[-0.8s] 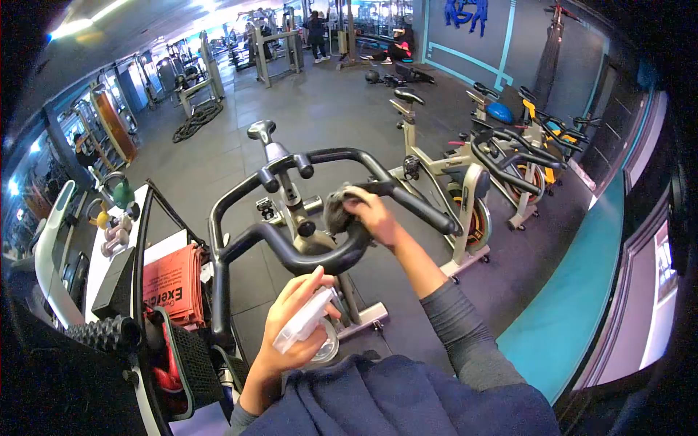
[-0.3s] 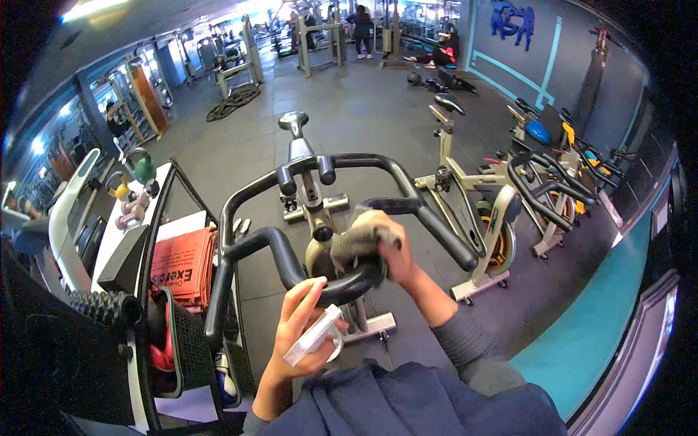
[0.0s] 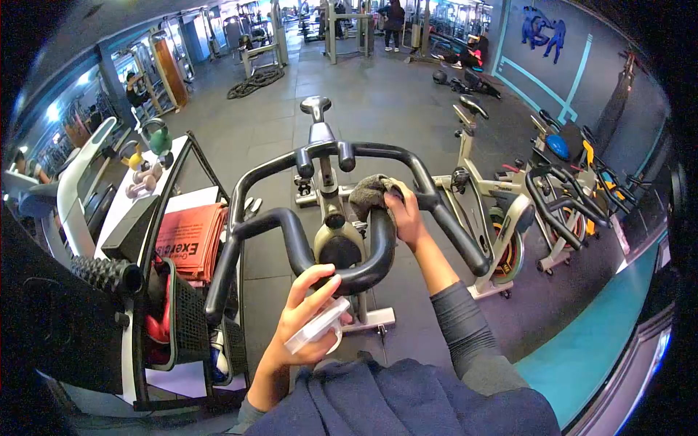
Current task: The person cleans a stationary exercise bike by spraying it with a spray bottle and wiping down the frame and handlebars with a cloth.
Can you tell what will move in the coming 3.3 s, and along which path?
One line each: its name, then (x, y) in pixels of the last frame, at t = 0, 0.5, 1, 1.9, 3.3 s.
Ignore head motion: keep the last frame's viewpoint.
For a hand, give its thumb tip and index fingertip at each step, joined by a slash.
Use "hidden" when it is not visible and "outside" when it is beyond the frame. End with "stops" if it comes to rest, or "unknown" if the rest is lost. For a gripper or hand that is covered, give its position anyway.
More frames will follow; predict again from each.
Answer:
clear spray bottle with white nozzle: (320, 328) (316, 327) (289, 335) (283, 342) (264, 342)
grey cleaning cloth: (373, 194) (368, 268) (353, 278) (311, 281) (331, 230)
left hand: (328, 325)/(339, 278) (326, 328)/(336, 277) (298, 336)/(265, 285) (295, 343)/(271, 296) (278, 344)/(274, 303)
right hand: (385, 196)/(380, 186) (360, 299)/(356, 252) (360, 293)/(352, 257) (329, 303)/(318, 263) (287, 214)/(300, 206)

